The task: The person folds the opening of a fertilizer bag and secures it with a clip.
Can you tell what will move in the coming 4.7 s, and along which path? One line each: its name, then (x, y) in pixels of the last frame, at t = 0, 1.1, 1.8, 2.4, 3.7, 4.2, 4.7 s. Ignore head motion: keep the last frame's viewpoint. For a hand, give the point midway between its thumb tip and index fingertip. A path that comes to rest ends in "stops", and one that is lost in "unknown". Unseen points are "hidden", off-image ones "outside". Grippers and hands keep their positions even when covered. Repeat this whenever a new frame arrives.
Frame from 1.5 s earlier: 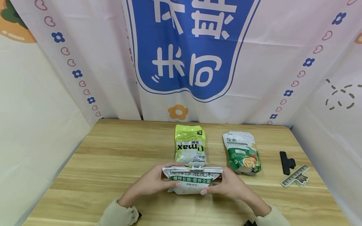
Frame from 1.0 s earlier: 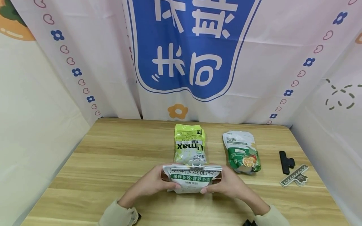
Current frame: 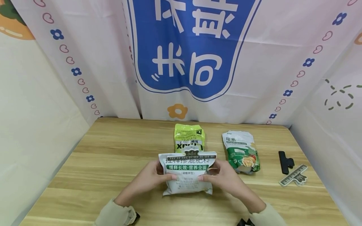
white fertilizer bag with clip: (187, 174) (173, 157) (159, 149) (151, 146) (145, 145) stops
left hand: (173, 170) (156, 153) (142, 143) (134, 140) (129, 140) (128, 141) (123, 139)
right hand: (195, 171) (183, 149) (169, 141) (157, 140) (151, 138) (153, 138) (155, 138)

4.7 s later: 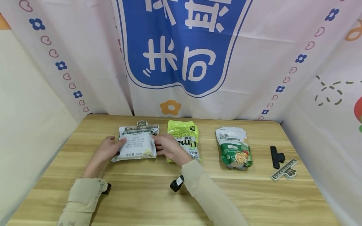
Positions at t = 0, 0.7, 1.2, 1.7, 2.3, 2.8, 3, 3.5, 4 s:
left hand: (114, 137) (119, 128) (128, 124) (148, 129) (157, 132) (164, 135) (167, 137) stops
right hand: (148, 136) (155, 131) (174, 125) (193, 128) (199, 134) (193, 138) (191, 139) stops

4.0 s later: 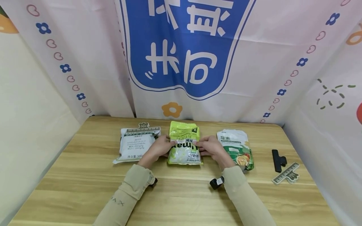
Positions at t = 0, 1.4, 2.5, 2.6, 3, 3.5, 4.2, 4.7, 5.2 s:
lime-green Umax bag: (184, 143) (187, 153) (187, 159) (187, 160) stops
left hand: (169, 140) (172, 147) (171, 159) (172, 161) (173, 163) (176, 153) (168, 157) (164, 156) (171, 155)
right hand: (190, 142) (196, 148) (195, 160) (195, 159) (193, 158) (193, 157) (194, 159) (196, 158) (191, 151)

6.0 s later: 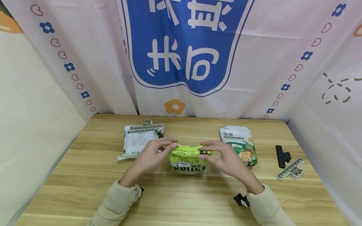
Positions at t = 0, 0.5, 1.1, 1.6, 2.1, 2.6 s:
left hand: (173, 146) (173, 153) (174, 155) (179, 155) stops
right hand: (194, 154) (195, 152) (196, 154) (196, 152) (218, 145) (254, 143)

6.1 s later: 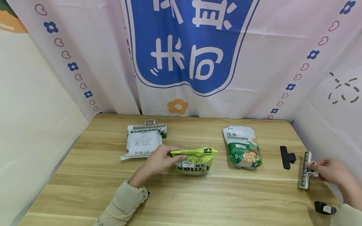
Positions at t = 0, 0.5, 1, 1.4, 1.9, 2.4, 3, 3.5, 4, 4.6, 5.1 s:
piano-key patterned clip: hidden (301, 163) (293, 162) (287, 161) (272, 157) (248, 149) (229, 144) (214, 148) (207, 150) (198, 151) (192, 153)

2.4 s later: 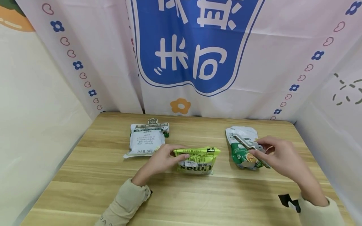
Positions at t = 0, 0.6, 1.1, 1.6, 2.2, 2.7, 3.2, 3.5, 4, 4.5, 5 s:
piano-key patterned clip: (252, 149) (233, 143) (219, 146) (211, 149) (202, 149) (197, 151) (196, 150) (196, 151) (197, 151) stops
right hand: (247, 149) (230, 146) (214, 149) (207, 151) (198, 154) (193, 156) (190, 155) (189, 155) (189, 154) (200, 154) (200, 166)

